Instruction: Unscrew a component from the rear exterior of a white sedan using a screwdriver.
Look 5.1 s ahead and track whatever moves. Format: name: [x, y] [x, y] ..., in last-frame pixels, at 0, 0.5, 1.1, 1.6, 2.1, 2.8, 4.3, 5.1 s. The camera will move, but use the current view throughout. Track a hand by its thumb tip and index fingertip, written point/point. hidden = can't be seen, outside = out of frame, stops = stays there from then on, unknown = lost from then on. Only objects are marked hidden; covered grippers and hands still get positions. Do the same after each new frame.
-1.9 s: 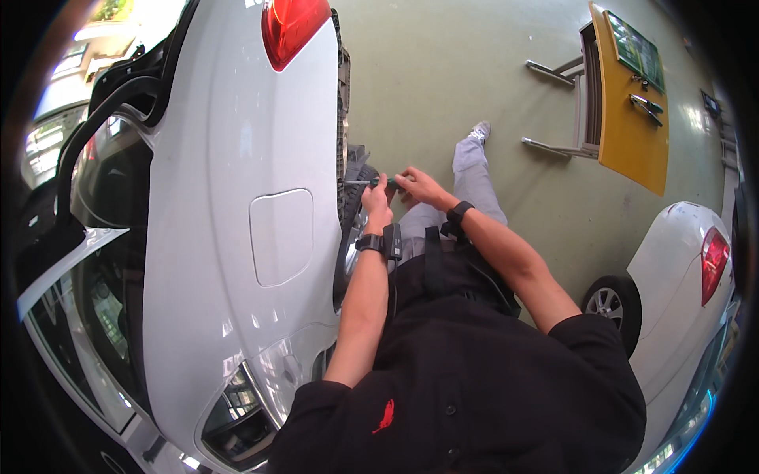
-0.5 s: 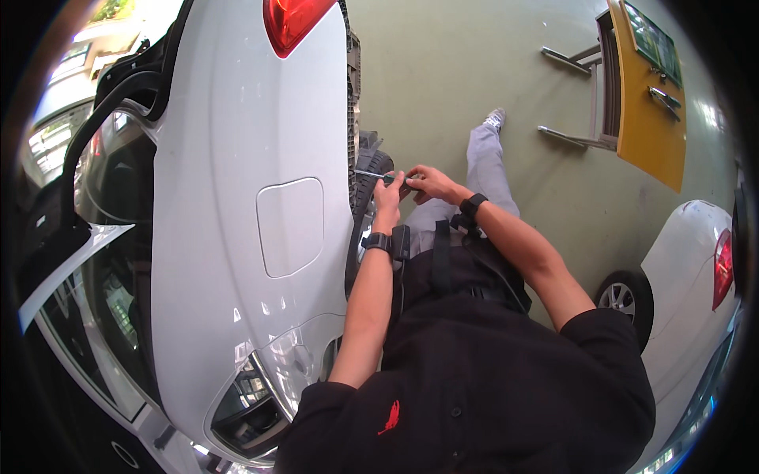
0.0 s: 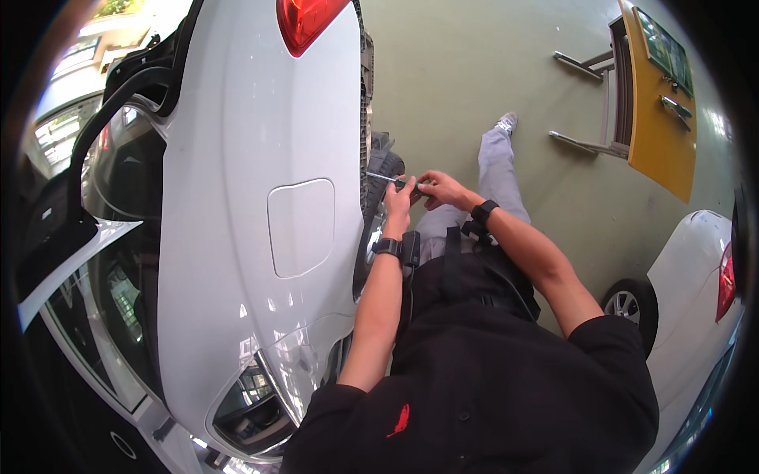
green-handled screwdriver: [400, 182] [400, 184] [400, 185] [403, 177] [401, 182] [401, 178] [408, 174] [413, 162]
left hand: [414, 178]/[408, 177] [415, 178]/[408, 176] [414, 180]/[407, 176] [409, 172]/[406, 169] [403, 175]/[401, 171] [404, 173]/[403, 172] [412, 162]/[404, 159] [409, 151]/[403, 148]
right hand: [422, 185]/[421, 184] [423, 183]/[422, 184] [422, 186]/[421, 184] [421, 187]/[423, 172] [417, 187]/[421, 181] [417, 177]/[419, 179] [419, 165]/[427, 175] [422, 154]/[426, 159]

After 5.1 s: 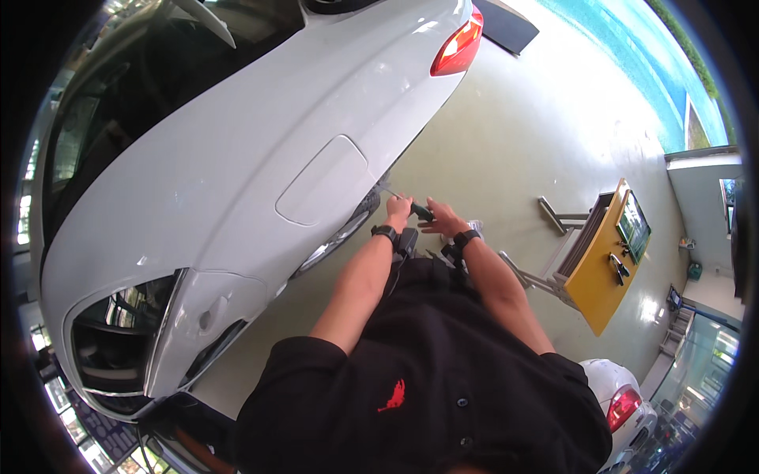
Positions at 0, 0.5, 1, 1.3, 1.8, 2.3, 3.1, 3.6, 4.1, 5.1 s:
right hand: [427, 201]/[423, 209] [434, 180]/[431, 188] [432, 189]/[429, 189] [425, 210]/[426, 203] [424, 212]/[417, 219] [423, 210]/[421, 211] [426, 208]/[418, 218] [418, 213]/[422, 215] [423, 202]/[420, 208] [422, 207]/[417, 216]

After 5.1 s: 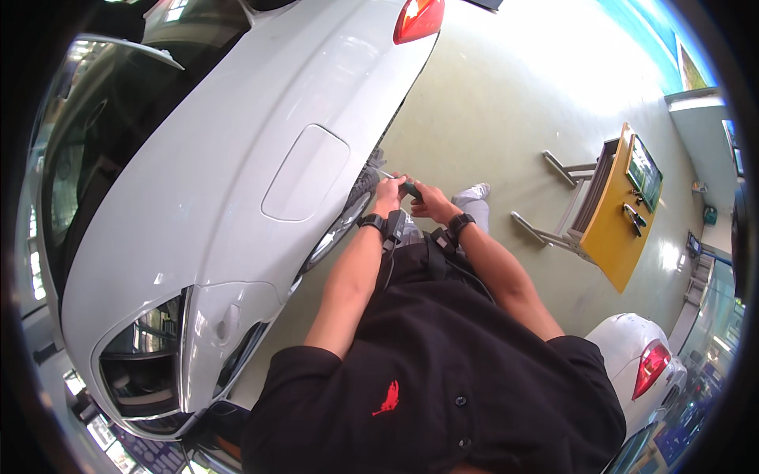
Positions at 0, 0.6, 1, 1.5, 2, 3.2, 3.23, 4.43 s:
green-handled screwdriver: [400, 182] [405, 175] [399, 173] [405, 185] [388, 192] [387, 194] [387, 194] [388, 183]
left hand: [404, 173]/[400, 171] [405, 169]/[401, 163] [403, 169]/[400, 166] [391, 174]/[395, 175] [371, 176]/[369, 174] [371, 173]/[365, 171] [371, 174]/[365, 171] [405, 180]/[401, 180]
right hand: [417, 181]/[414, 190] [424, 170]/[422, 178] [418, 170]/[418, 170] [434, 187]/[428, 186] [416, 199]/[412, 197] [413, 200]/[408, 201] [413, 200]/[408, 201] [414, 186]/[417, 185]

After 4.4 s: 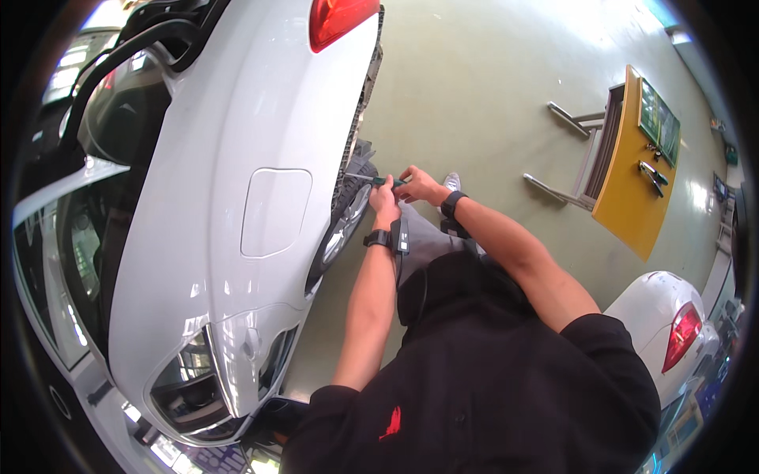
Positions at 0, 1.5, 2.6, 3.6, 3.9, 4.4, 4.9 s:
green-handled screwdriver: [376, 180] [382, 187] [381, 186] [419, 169] [428, 160] [482, 176] [596, 232]
small metal screw: hidden hidden hidden hidden [379, 166] [437, 153] [500, 124]
left hand: [394, 173]/[391, 173] [389, 183]/[384, 180] [351, 173]/[361, 172] [357, 177]/[365, 178] [379, 167]/[383, 175] [441, 146]/[430, 158] [501, 132]/[501, 128]
right hand: [401, 180]/[406, 177] [399, 188]/[402, 194] [401, 192]/[404, 188] [431, 167]/[427, 164] [456, 157]/[452, 165] [514, 192]/[504, 199] [596, 265]/[586, 262]

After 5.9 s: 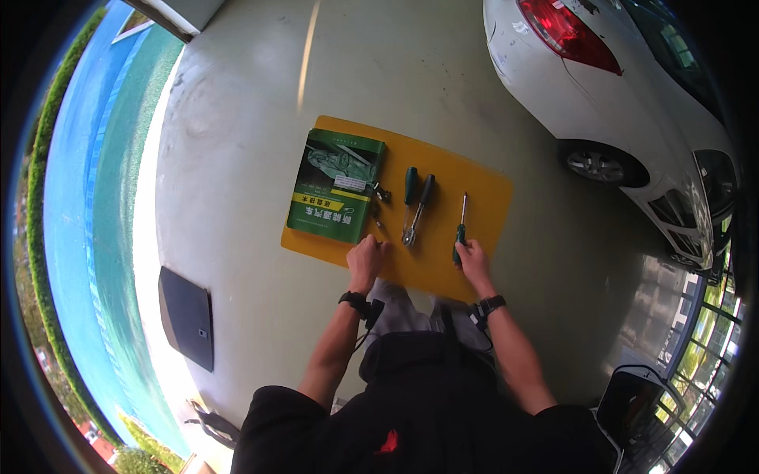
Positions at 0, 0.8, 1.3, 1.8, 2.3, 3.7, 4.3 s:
ratchet wrench with dark handle: [419, 210] [424, 205] [466, 214] [546, 350] [591, 349] [667, 320] hidden
left hand: [389, 241]/[376, 245] [414, 234]/[403, 234] [414, 250]/[408, 251] [484, 322]/[490, 319] [571, 319]/[570, 315] [612, 216]/[610, 213] [665, 269]/[663, 268]
right hand: [460, 240]/[462, 244] [464, 269]/[464, 269] [498, 302]/[494, 302] [569, 345]/[552, 330] [581, 359]/[584, 343] [658, 317]/[655, 316] [613, 322]/[610, 321]

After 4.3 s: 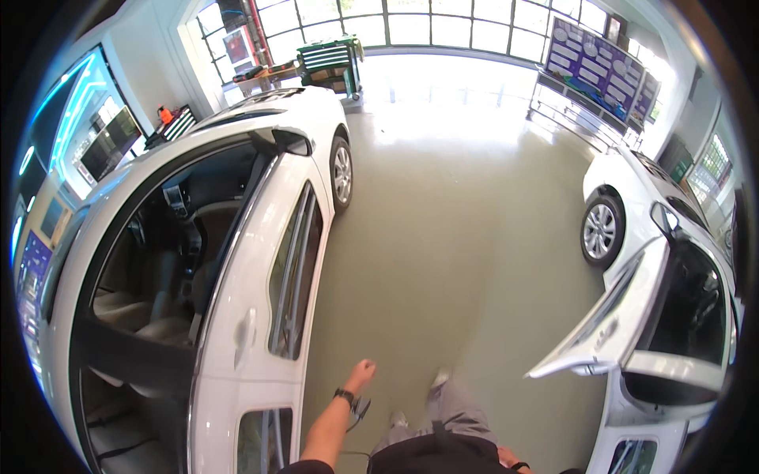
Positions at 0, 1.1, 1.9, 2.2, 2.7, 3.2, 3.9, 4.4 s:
ratchet wrench with dark handle: hidden [467, 226] [434, 146] [411, 127] [384, 105] [363, 90] hidden hidden
left hand: [379, 360]/[379, 360] [373, 230]/[373, 235] [365, 199]/[363, 203] [358, 144]/[360, 147] [340, 138]/[340, 141] [328, 128]/[329, 131] [309, 60]/[309, 61] [319, 51]/[317, 52]
right hand: [492, 452]/[490, 451] [465, 219]/[466, 228] [433, 143]/[435, 148] [418, 132]/[421, 137] [388, 114]/[390, 119] [362, 89]/[363, 91] [351, 86]/[352, 89] [353, 83]/[352, 85]

